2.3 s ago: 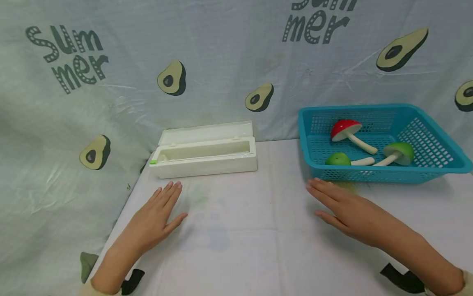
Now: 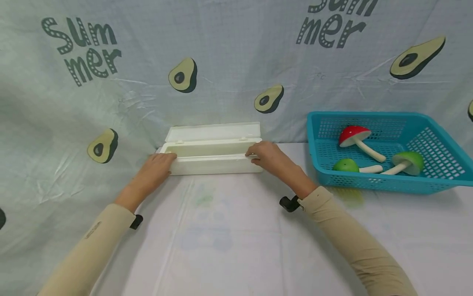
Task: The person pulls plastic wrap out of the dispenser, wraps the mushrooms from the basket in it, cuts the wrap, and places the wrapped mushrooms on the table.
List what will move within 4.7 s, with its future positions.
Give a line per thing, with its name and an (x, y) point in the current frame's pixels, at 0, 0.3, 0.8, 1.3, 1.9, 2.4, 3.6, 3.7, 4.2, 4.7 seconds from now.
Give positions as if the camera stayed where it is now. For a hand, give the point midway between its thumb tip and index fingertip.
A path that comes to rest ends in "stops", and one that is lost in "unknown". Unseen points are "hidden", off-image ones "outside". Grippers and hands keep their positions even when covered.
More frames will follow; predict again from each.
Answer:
clear plastic wrap sheet: (212, 157) (212, 157) (212, 156) (208, 155) (207, 152) (207, 151) (205, 142) (206, 141) (205, 134) (203, 126)
left hand: (170, 164) (170, 162) (176, 161) (165, 150) (164, 150) (164, 150) (158, 139) (159, 136) (158, 121) (151, 104)
right hand: (246, 159) (245, 156) (243, 148) (240, 160) (243, 159) (241, 164) (241, 132) (241, 129) (240, 114) (239, 100)

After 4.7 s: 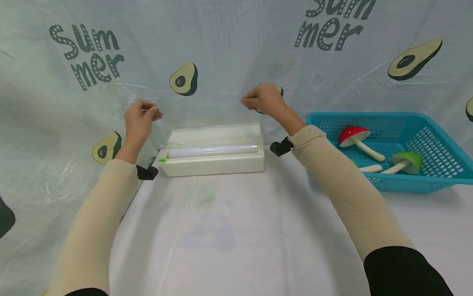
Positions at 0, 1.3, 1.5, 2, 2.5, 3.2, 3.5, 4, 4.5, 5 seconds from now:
clear plastic wrap sheet: (205, 128) (197, 114) (195, 114) (195, 118) (193, 138) (201, 186) (206, 193) stops
left hand: (153, 107) (129, 89) (125, 88) (120, 94) (116, 134) (140, 218) (155, 234) (159, 202) (171, 210) (174, 211)
right hand: (239, 103) (229, 80) (227, 78) (228, 84) (235, 126) (244, 213) (248, 226) stops

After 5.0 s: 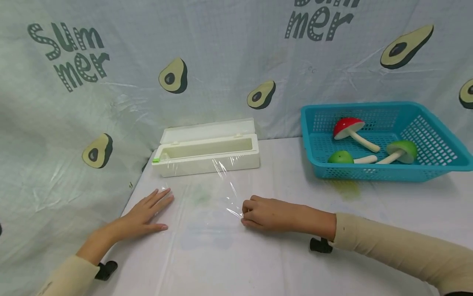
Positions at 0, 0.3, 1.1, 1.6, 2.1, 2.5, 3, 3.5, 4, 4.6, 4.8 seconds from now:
green-capped toy mushroom: (350, 159) (350, 159) (350, 159) (350, 159) (350, 159) (349, 158) (343, 148) (342, 149) (346, 145) (345, 129) (343, 127)
right hand: (243, 225) (244, 227) (275, 169) (320, 140) (339, 146) (337, 158) (335, 145) (331, 148) (334, 142) (335, 126) (335, 124)

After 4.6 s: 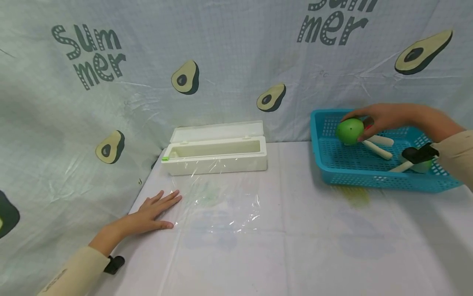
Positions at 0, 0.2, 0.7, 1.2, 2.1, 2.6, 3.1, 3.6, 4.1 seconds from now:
green-capped toy mushroom: (358, 134) (356, 132) (350, 129) (335, 130) (291, 158) (256, 165) (232, 177) (209, 182) (214, 196)
right hand: (346, 131) (345, 129) (337, 127) (322, 128) (285, 147) (254, 164) (225, 179) (199, 184) (199, 196)

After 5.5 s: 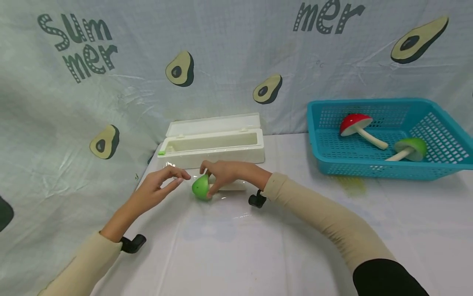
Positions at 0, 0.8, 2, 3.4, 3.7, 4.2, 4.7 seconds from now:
clear plastic wrap sheet: (214, 198) (216, 187) (222, 185) (221, 186) (220, 185) (221, 176) (216, 173)
left hand: (180, 180) (194, 165) (206, 174) (198, 183) (197, 183) (207, 185) (207, 186)
right hand: (200, 186) (221, 186) (258, 217) (250, 222) (247, 217) (244, 189) (229, 171)

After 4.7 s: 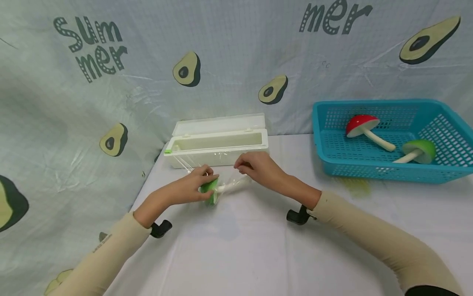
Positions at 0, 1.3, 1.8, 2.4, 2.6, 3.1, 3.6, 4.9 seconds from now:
clear plastic wrap sheet: (220, 172) (221, 171) (220, 169) (221, 169) (221, 169) (220, 166) (216, 158) (217, 137)
green-capped toy mushroom: (220, 189) (221, 187) (219, 184) (219, 185) (219, 185) (217, 180) (209, 162) (205, 131)
left hand: (212, 184) (207, 186) (208, 181) (209, 179) (210, 183) (208, 178) (197, 154) (184, 130)
right hand: (234, 170) (232, 187) (232, 183) (227, 186) (227, 186) (231, 180) (225, 160) (224, 130)

